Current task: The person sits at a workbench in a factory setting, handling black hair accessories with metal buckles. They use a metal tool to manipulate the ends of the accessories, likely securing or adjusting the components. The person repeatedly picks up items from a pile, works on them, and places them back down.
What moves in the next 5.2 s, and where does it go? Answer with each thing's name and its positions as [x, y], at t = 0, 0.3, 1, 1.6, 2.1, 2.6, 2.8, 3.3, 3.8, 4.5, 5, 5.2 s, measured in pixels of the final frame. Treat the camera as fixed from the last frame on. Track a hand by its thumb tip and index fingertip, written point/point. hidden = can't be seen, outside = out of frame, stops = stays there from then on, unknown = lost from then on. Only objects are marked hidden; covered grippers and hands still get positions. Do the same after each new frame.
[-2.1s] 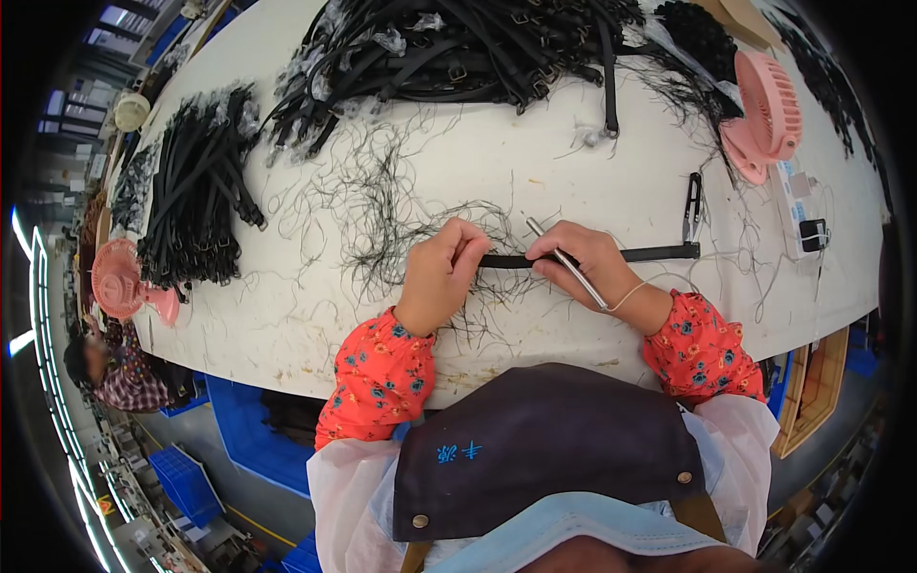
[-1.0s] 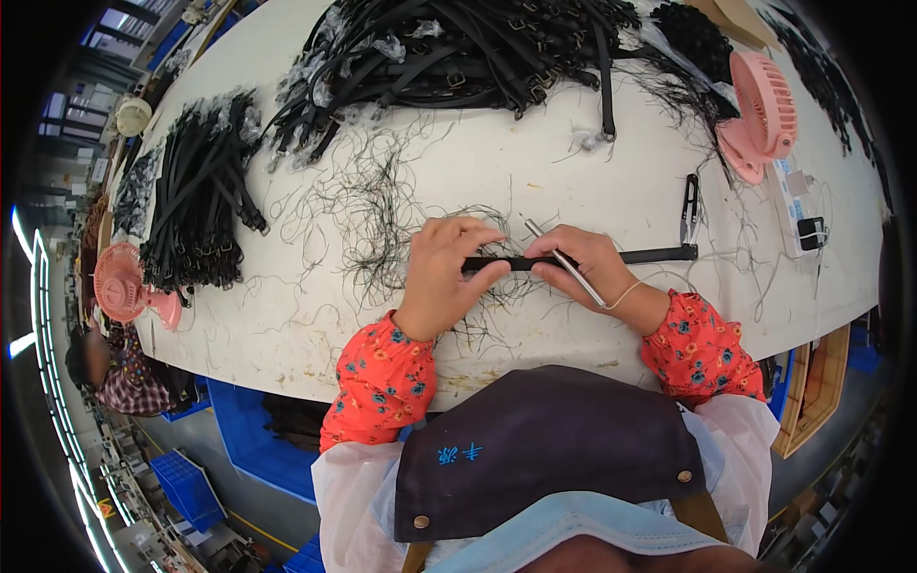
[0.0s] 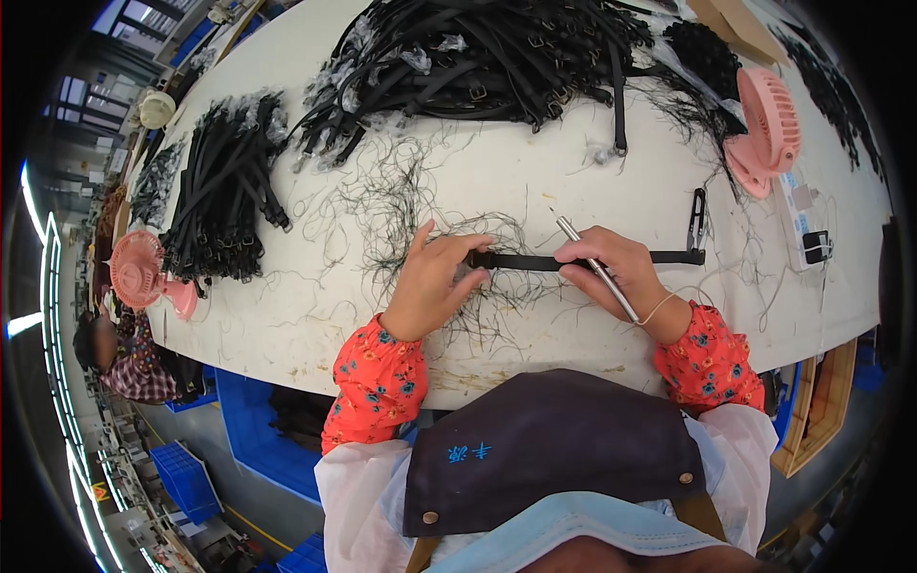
silver pen-shaped metal tool: [598, 268] [639, 252] [680, 242] [677, 229] [671, 220] [645, 264] [641, 276] [623, 246] [622, 241] [617, 245] [641, 235] [649, 231]
black buckled strap: [583, 262] [587, 242] [627, 228] [578, 188] [494, 224] [491, 268] [478, 250] [192, 296] [124, 182] hidden hidden hidden
tangle of black thread scraps: [421, 236] [421, 236] [421, 236] [421, 236] [421, 236] [421, 236] [421, 236] [421, 236] [421, 236] [421, 236] [459, 237] [474, 242]
left hand: [480, 280]/[487, 242] [463, 255]/[461, 240] [509, 240]/[505, 193] [461, 227]/[465, 206] [324, 233]/[336, 232] [519, 281]/[522, 234] [491, 262]/[515, 231] [163, 297]/[185, 276] [92, 229]/[104, 205] [354, 230]/[328, 197] [424, 155]/[395, 131] [472, 172]/[455, 136]
right hand: [567, 272]/[564, 257] [601, 250]/[604, 234] [637, 237]/[650, 219] [639, 223]/[649, 204] [635, 218]/[636, 194] [601, 270]/[612, 251] [603, 282]/[608, 263] [601, 234]/[586, 229] [601, 232]/[591, 226] [596, 238]/[585, 232] [619, 223]/[607, 215] [627, 217]/[614, 209]

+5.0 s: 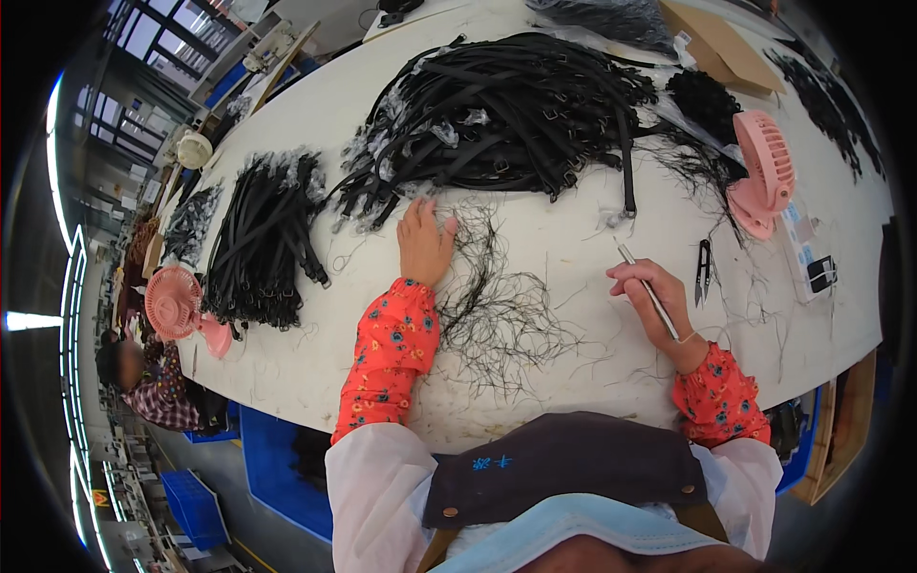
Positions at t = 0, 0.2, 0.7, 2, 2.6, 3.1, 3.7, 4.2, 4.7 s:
silver pen-shaped metal tool: [649, 291] [656, 287] [730, 295] [810, 323] [800, 321] [784, 320] [776, 312] [774, 315] [751, 308]
tangle of black thread scraps: [487, 298] [500, 303] [525, 349] [706, 173] [706, 161] stops
small bunch of black buckled straps: hidden hidden hidden hidden hidden hidden [477, 86] [492, 91] [250, 130]
left hand: [455, 221]/[428, 197] [498, 237]/[483, 203] [455, 397]/[437, 314] [696, 170]/[699, 148] [650, 297]/[681, 263] [555, 77]/[543, 43] [492, 109]/[505, 44] [465, 73]/[470, 45] [187, 84]/[189, 82]
right hand: [629, 282]/[619, 275] [635, 276]/[624, 269] [717, 269]/[703, 258] [807, 320]/[799, 296] [797, 314]/[788, 293] [778, 308]/[770, 290] [768, 301]/[760, 285] [767, 302]/[761, 286] [740, 287]/[733, 274]

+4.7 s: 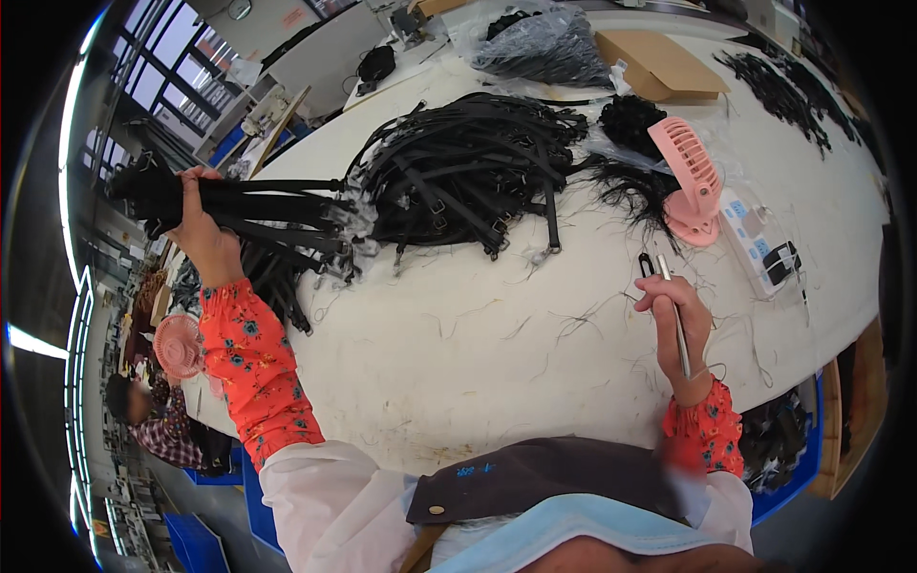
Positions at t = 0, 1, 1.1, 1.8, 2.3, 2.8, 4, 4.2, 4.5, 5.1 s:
small bunch of black buckled straps: [236, 208] [472, 368] stops
thick bunch of black buckled straps: hidden hidden hidden hidden [503, 167] [497, 193] [325, 142] [445, 153] [466, 164] [386, 151]
left hand: [188, 172]/[189, 170] [502, 315]/[514, 273] [517, 232]/[527, 196] [541, 156]/[555, 148] [545, 179]/[556, 171] [524, 241]/[563, 241] [289, 87]/[287, 64] [467, 133]/[495, 107] [519, 172]/[526, 135] [359, 92]/[363, 89]

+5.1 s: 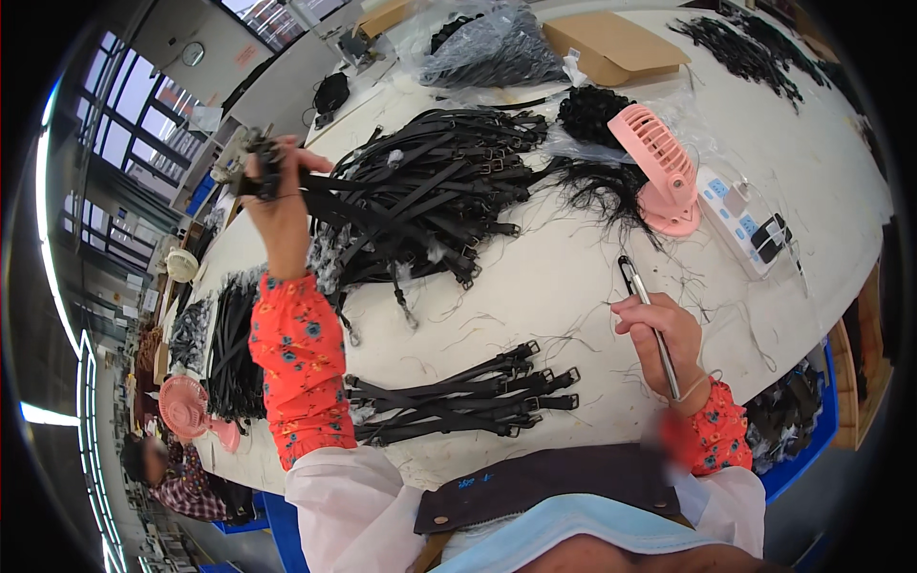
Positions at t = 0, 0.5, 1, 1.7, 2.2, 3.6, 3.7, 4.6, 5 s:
thick bunch of black buckled straps: [330, 203] [238, 259] [393, 199] [361, 200] [397, 227] [367, 252] [367, 249] [400, 216] [397, 211]
left hand: [290, 147]/[294, 142] [211, 202]/[196, 171] [409, 138]/[405, 124] [372, 140]/[365, 137] [444, 214]/[461, 191] [379, 260]/[391, 232] [378, 259]/[389, 230] [467, 222]/[451, 166] [445, 211]/[456, 158]

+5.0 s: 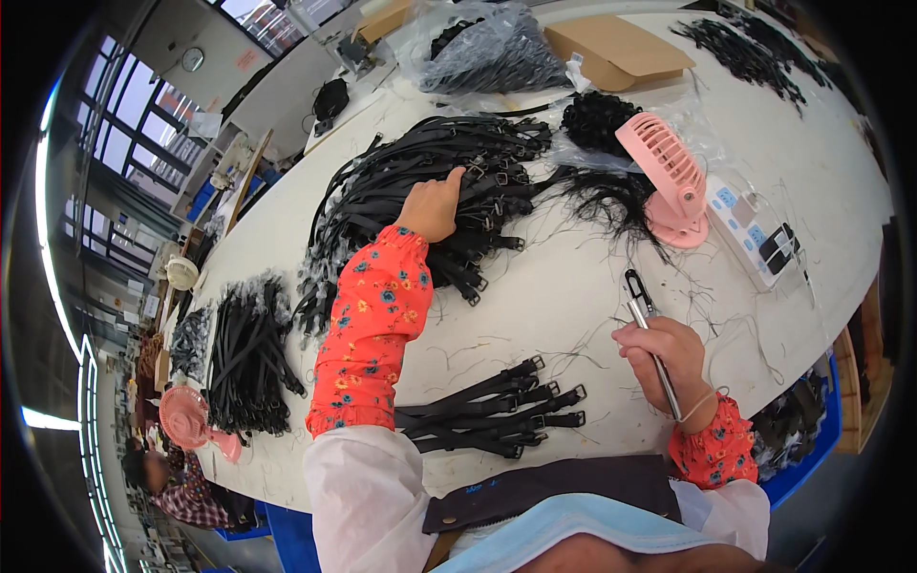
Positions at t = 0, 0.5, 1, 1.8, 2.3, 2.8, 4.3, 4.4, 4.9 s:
silver pen-shaped metal tool: [656, 360] [658, 360] [656, 353] [657, 358] [654, 354] [655, 351] [664, 342] [656, 339] [646, 348]
thick bunch of black buckled straps: [401, 222] [350, 231] [287, 235] [219, 304] [458, 385] [458, 403] stops
black buckled strap: hidden hidden hidden hidden [292, 367] [292, 367] [310, 339] [320, 350] [284, 368]
left hand: [450, 221]/[461, 166] [347, 175]/[323, 151] [215, 175]/[195, 174] [200, 260]/[162, 227] [513, 420]/[532, 355] [360, 326]/[352, 318] [292, 314]/[284, 310] [298, 324]/[287, 320] [238, 316]/[240, 311]
right hand: [627, 350]/[627, 338] [627, 348]/[626, 336] [628, 341]/[626, 331] [628, 339]/[624, 331] [631, 334]/[622, 331] [632, 332]/[622, 327] [647, 324]/[633, 313] [637, 322]/[622, 315] [623, 332]/[609, 328]

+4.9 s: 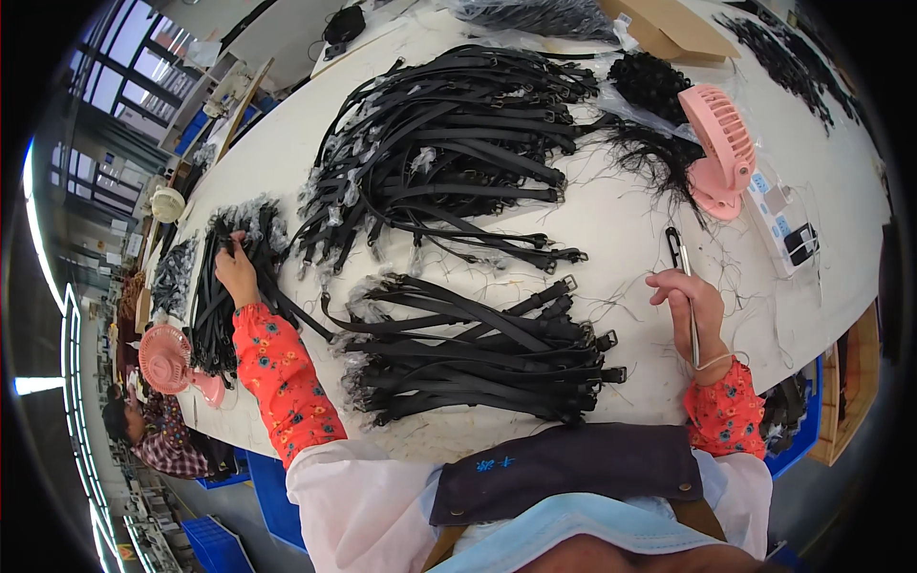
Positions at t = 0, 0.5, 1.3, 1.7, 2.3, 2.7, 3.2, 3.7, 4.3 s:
loose bunch of black buckled straps: [487, 241] [491, 243] [337, 184] [232, 248] [489, 258] [477, 250] [343, 156] [401, 122] [416, 113]
left hand: [234, 237]/[236, 232] [461, 245]/[492, 224] [313, 142]/[311, 121] [158, 191]/[157, 177] [537, 264]/[554, 249] [502, 253]/[528, 216] [315, 145]/[323, 101] [462, 121]/[448, 75] [414, 102]/[405, 71]

